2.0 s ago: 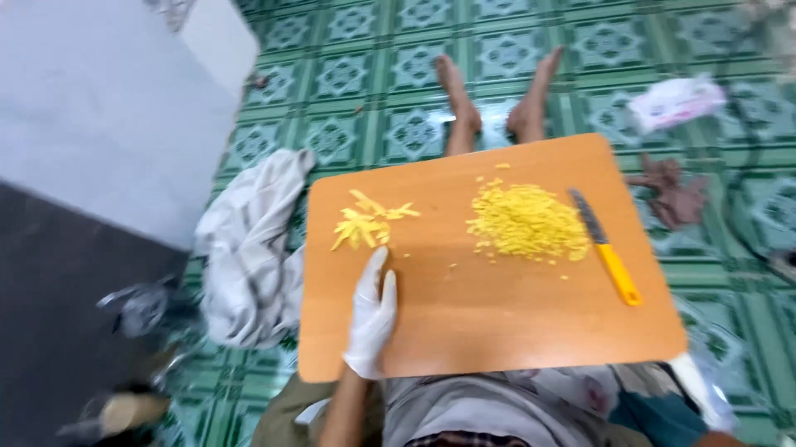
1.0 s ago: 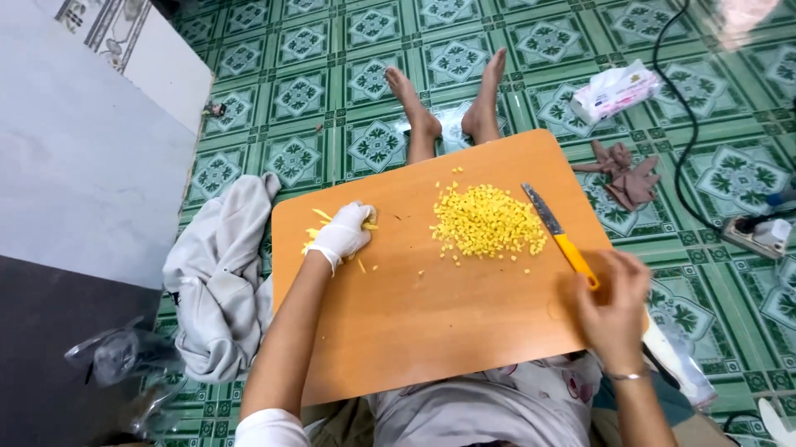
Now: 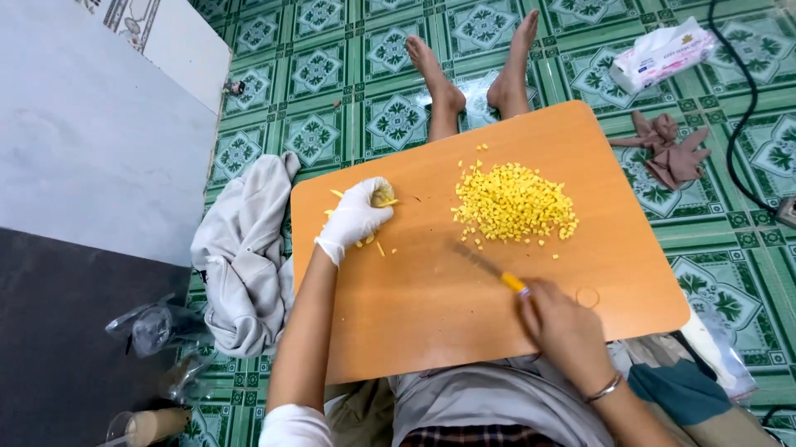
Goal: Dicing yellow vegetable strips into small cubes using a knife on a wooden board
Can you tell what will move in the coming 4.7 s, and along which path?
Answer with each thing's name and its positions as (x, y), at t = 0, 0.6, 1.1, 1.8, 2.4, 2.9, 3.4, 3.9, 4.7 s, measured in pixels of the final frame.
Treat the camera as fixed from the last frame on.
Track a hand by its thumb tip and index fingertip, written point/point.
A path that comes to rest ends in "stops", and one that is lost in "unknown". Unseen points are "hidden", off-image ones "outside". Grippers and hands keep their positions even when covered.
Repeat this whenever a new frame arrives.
yellow-handled knife: (504, 277) (505, 299) (513, 275) (492, 288) (493, 308) (491, 309) (490, 314) stops
small bunch of yellow vegetable strips: (383, 201) (442, 270) (442, 267) (425, 279) (450, 280) stops
left hand: (387, 214)/(391, 206) (447, 291)/(442, 255) (449, 272)/(446, 265) (432, 287)/(425, 272) (452, 293)/(450, 272) (455, 301)/(449, 277) (455, 302)/(441, 270) (459, 298)/(444, 270) (438, 280)/(440, 268)
right hand: (524, 304)/(528, 291) (523, 348)/(524, 304) (526, 309)/(529, 280) (508, 317)/(501, 283) (506, 349)/(505, 303) (500, 345)/(505, 305) (502, 353)/(504, 312) (500, 352)/(504, 310) (501, 361)/(501, 312)

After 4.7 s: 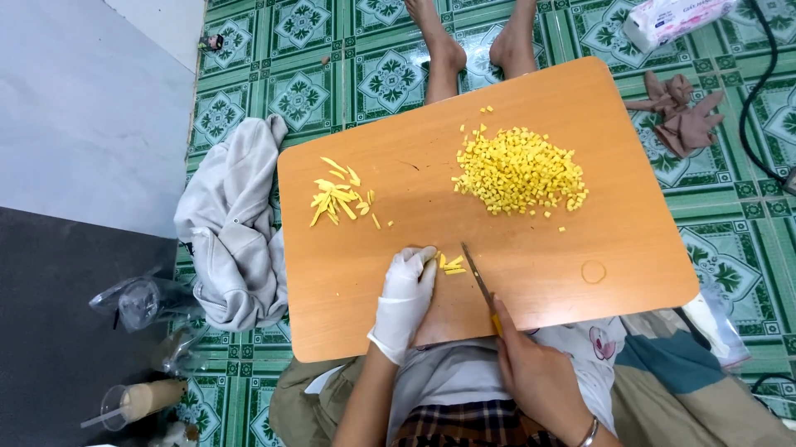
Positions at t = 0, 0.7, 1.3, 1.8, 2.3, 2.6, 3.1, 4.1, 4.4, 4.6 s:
yellow-handled knife: (490, 304) (485, 304) (490, 304) (490, 306) (490, 307) (491, 306) (486, 303) (478, 292) stops
left hand: (436, 264)/(437, 251) (455, 282)/(448, 255) (445, 291)/(440, 273) (448, 289)/(440, 271) (461, 289)/(443, 253) (458, 284)/(454, 261) (455, 283)/(453, 267) (453, 275)/(453, 264) stops
right hand: (502, 346)/(503, 296) (501, 344)/(498, 295) (505, 343)/(501, 297) (504, 346)/(502, 300) (503, 347)/(502, 299) (505, 347)/(504, 297) (501, 348)/(495, 299) (495, 338)/(488, 292) stops

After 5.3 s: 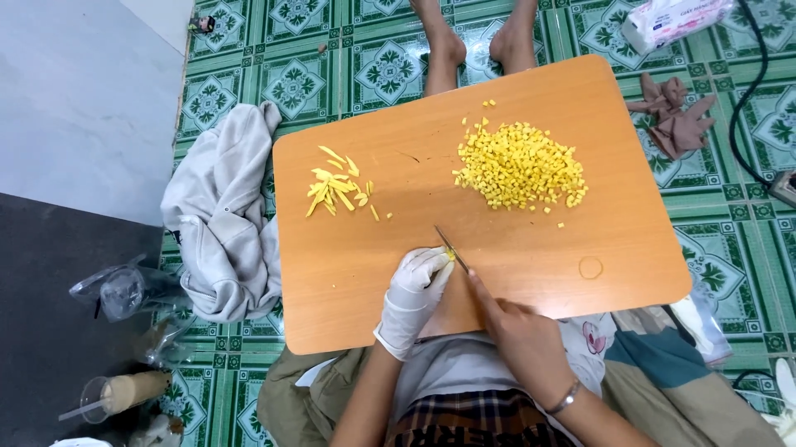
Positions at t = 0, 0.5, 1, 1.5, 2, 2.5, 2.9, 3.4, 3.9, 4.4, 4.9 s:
yellow-handled knife: (470, 273) (489, 281) (472, 284) (472, 279) (471, 277) (487, 277) (475, 286) (470, 282) (463, 276) (473, 280) (470, 281)
right hand: (486, 316)/(473, 269) (500, 318)/(497, 277) (487, 326)/(480, 281) (487, 316)/(480, 276) (488, 316)/(478, 275) (498, 312)/(497, 269) (493, 323)/(483, 283) (490, 326)/(478, 282) (482, 318)/(469, 271) (487, 317)/(482, 273) (487, 320)/(478, 276)

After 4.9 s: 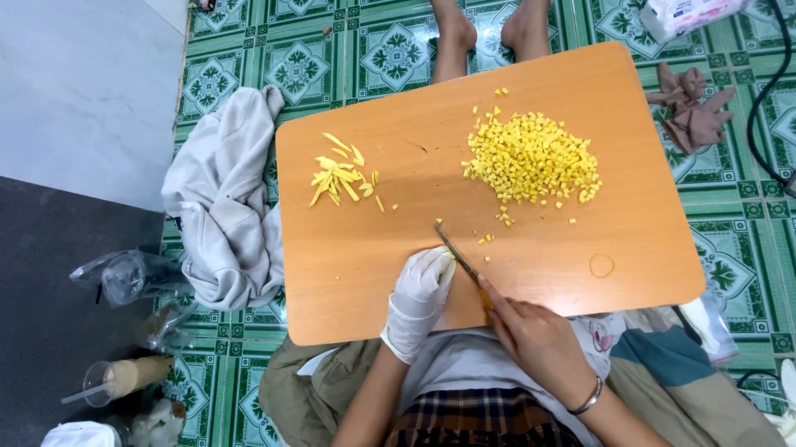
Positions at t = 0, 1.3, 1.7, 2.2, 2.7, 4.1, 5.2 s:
yellow-handled knife: (478, 278) (477, 281) (475, 277) (460, 261) (499, 283) (506, 280) (514, 277)
right hand: (493, 318)/(486, 274) (495, 320)/(487, 277) (495, 319)/(485, 279) (486, 303)/(466, 259) (512, 318)/(508, 278) (526, 318)/(514, 273) (538, 322)/(523, 272)

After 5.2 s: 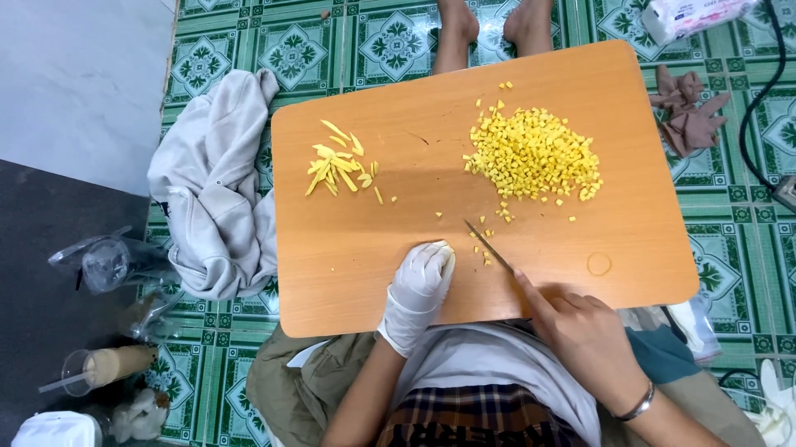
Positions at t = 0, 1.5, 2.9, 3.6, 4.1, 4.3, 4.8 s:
yellow-handled knife: (515, 273) (513, 264) (508, 264) (507, 261) (506, 260) (505, 261) (490, 264)
right hand: (537, 318)/(525, 268) (529, 311)/(514, 258) (520, 297)/(511, 256) (517, 290)/(509, 253) (515, 286)/(508, 250) (513, 285)/(505, 250) (505, 305)/(497, 261)

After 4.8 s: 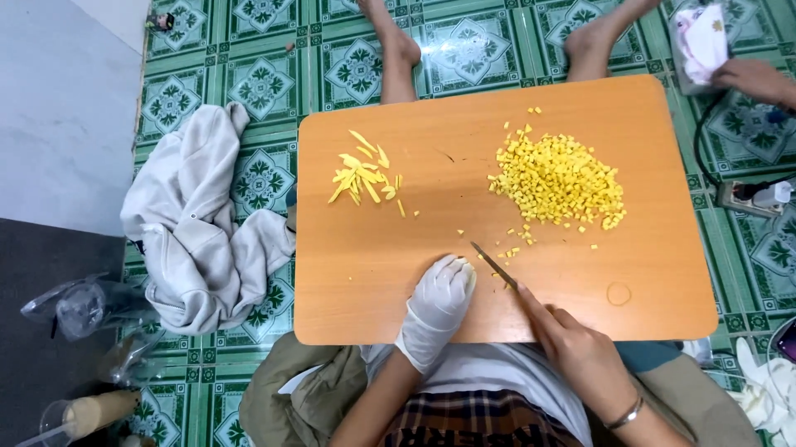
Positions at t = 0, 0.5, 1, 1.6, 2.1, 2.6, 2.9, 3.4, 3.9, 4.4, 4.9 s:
yellow-handled knife: (516, 287) (504, 286) (504, 297) (507, 300) (500, 300) (523, 281) (499, 298) (496, 296) (497, 298) (499, 297) (520, 280)
left hand: (469, 277)/(470, 266) (468, 280)/(469, 258) (466, 278)/(467, 251) (468, 280)/(469, 254) (467, 274)/(462, 257) (466, 274)/(464, 260) (465, 274)/(464, 260) (463, 274)/(461, 262) (464, 274)/(459, 253) (462, 278)/(462, 252) (461, 275)/(460, 237)
right hand: (534, 328)/(524, 283) (524, 332)/(514, 284) (527, 352)/(512, 295) (530, 350)/(515, 300) (516, 343)/(510, 298) (535, 329)/(533, 278) (515, 344)/(511, 295) (514, 343)/(507, 294) (514, 342)/(507, 294) (517, 342)/(509, 295) (533, 303)/(522, 270)

